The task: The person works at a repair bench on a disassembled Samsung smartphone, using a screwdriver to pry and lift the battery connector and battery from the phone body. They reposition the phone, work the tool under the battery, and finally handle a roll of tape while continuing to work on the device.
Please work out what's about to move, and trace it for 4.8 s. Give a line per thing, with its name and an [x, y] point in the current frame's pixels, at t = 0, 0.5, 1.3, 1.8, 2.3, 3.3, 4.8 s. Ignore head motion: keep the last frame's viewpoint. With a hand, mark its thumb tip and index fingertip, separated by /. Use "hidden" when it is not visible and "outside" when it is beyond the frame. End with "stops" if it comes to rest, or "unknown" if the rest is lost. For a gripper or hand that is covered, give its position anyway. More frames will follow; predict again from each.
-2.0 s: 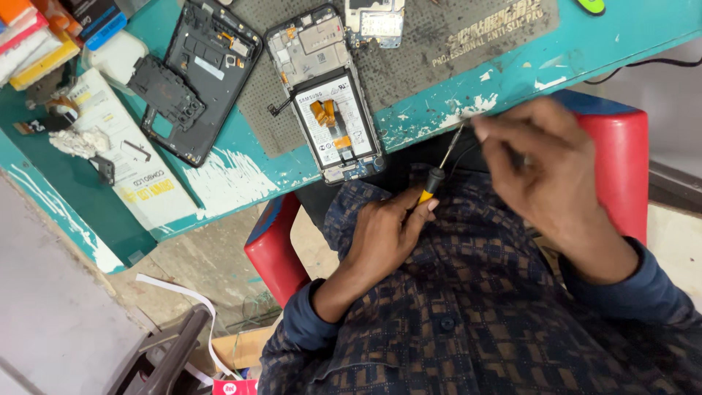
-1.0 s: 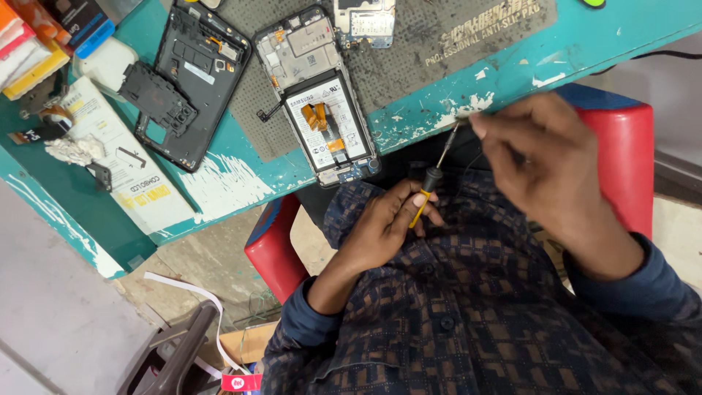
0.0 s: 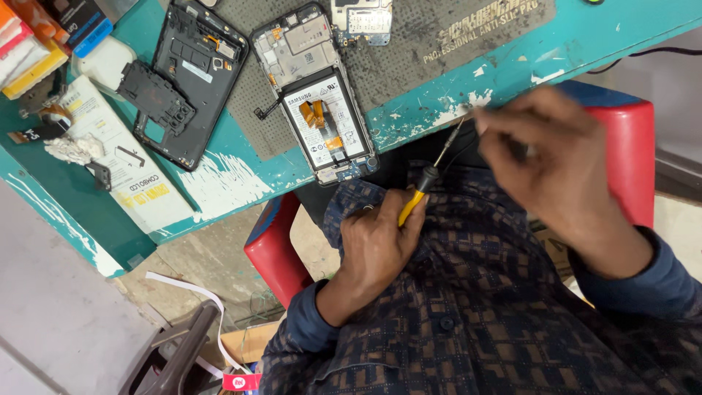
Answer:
yellow-handled screwdriver-like tool: [427, 181] [425, 174] [421, 179] [422, 178] [416, 220] [545, 80] [543, 66]
opened Samsung phone body with battery: [315, 94] [315, 94] [315, 94] [315, 94] [315, 94] [315, 94] [310, 72]
thin metal blade tool: [469, 111] [471, 106] [473, 98] [501, 73] outside hidden hidden
left hand: [423, 201]/[409, 198] [414, 191]/[423, 192] [404, 186]/[422, 206] [407, 187]/[423, 204] [415, 241]/[433, 228] [314, 150]/[300, 146] [326, 146]/[300, 90]
right hand: [488, 127]/[481, 107] [495, 126]/[489, 108] [490, 123]/[481, 107] [517, 102]/[511, 86] [674, 26]/outside [566, 124]/[572, 62] [580, 44]/[546, 57]

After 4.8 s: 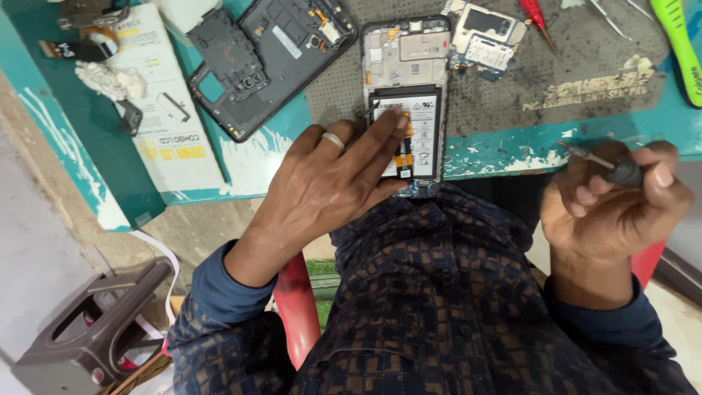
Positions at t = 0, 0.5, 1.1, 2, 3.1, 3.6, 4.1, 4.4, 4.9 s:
yellow-handled screwdriver-like tool: [623, 171] [593, 170] [477, 175] [494, 180] [492, 180] [486, 173] [494, 174] [504, 179] [491, 166]
opened Samsung phone body with battery: [405, 106] [388, 111] [394, 86] [395, 69] stops
left hand: [398, 184]/[397, 125] [387, 183]/[384, 124] [380, 184]/[376, 100] [375, 150]/[370, 81] [376, 142]/[371, 79] stops
right hand: [665, 165]/[630, 166] [632, 168]/[602, 169] [480, 197]/[484, 178] [502, 191]/[504, 182] [500, 201]/[502, 177] [493, 191]/[497, 166] [506, 186]/[510, 160] [517, 193]/[520, 163] [507, 182]/[504, 150]

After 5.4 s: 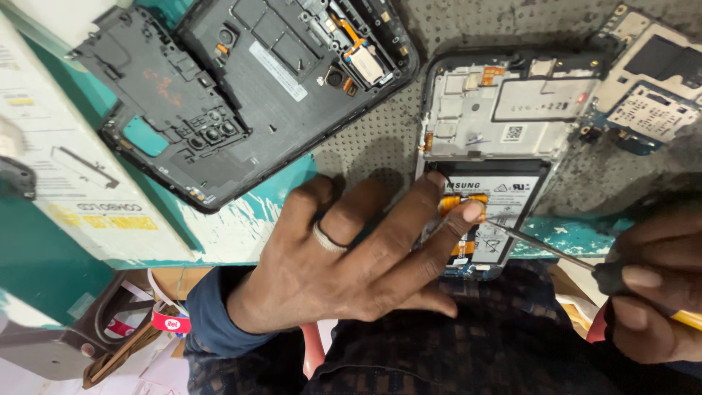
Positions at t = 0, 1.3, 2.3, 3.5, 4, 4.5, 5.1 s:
yellow-handled screwdriver-like tool: [611, 278] [603, 287] [593, 355] [551, 318] [550, 310] [549, 303] [548, 303]
opened Samsung phone body with battery: [498, 165] [496, 183] [467, 333] [456, 266] [458, 259] stops
left hand: [464, 307]/[472, 203] [468, 274]/[477, 226] [457, 352]/[459, 335] [439, 307]/[439, 298] [442, 310]/[443, 293] [435, 314]/[445, 297] [435, 313]/[442, 297]
right hand: [622, 292]/[643, 265] [617, 318]/[632, 294] [603, 354]/[626, 355] [542, 331]/[561, 316] [546, 325]/[562, 310] [550, 321]/[558, 299] [548, 322]/[555, 302]

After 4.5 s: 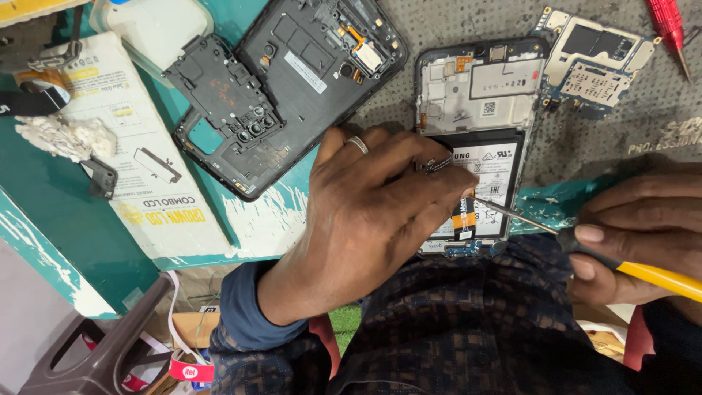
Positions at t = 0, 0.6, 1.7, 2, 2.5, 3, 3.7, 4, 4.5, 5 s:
yellow-handled screwdriver-like tool: [571, 240] [571, 241] [569, 242] [569, 242] [571, 240] [573, 241] [571, 240] [567, 239] [580, 241] [645, 244]
opened Samsung phone body with battery: [475, 147] [475, 147] [474, 147] [474, 146] [478, 144] [478, 142] [478, 142] [480, 141] [481, 140] [489, 137]
right hand: [575, 258]/[579, 233] [574, 261]/[577, 237] [570, 267]/[577, 242] [572, 263]/[581, 236] [574, 257]/[579, 237] [581, 254]/[589, 234] [576, 257]/[584, 234] [572, 262]/[574, 236] [583, 264]/[599, 235] [666, 262]/[665, 235]

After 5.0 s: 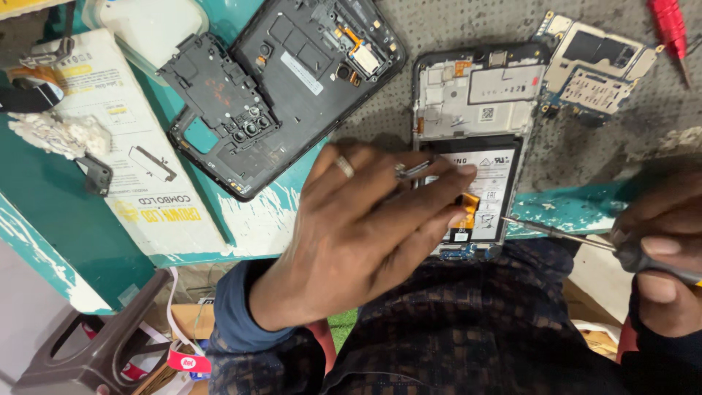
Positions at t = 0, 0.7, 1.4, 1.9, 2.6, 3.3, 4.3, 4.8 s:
yellow-handled screwdriver-like tool: [632, 256] [674, 236] [659, 242] [678, 239] [606, 228] [608, 233] [609, 234] [602, 234]
opened Samsung phone body with battery: [474, 151] [486, 150] [484, 148] [484, 148] [479, 142] stops
left hand: [454, 221]/[458, 184] [485, 258]/[476, 215] [481, 258]/[477, 222] [482, 257]/[476, 210] [480, 251]/[472, 206] [474, 255]/[467, 208] stops
right hand: [651, 274]/[652, 247] [684, 254]/[697, 227] [660, 259]/[669, 218] [659, 232]/[657, 216] [619, 244]/[621, 211] [620, 258]/[620, 224] [621, 266]/[618, 224] [618, 255]/[617, 222]

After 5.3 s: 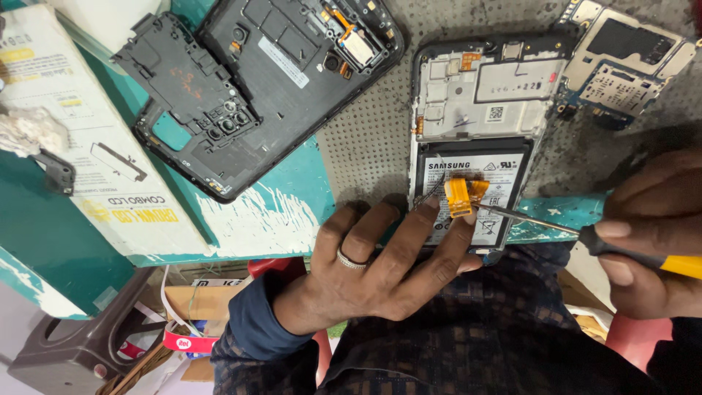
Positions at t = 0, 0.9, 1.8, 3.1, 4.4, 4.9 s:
right hand: [607, 263]/[609, 229] [603, 261]/[606, 227] [596, 264]/[596, 230] [596, 259]/[590, 225] [613, 269]/[613, 231] [605, 265]/[604, 232]

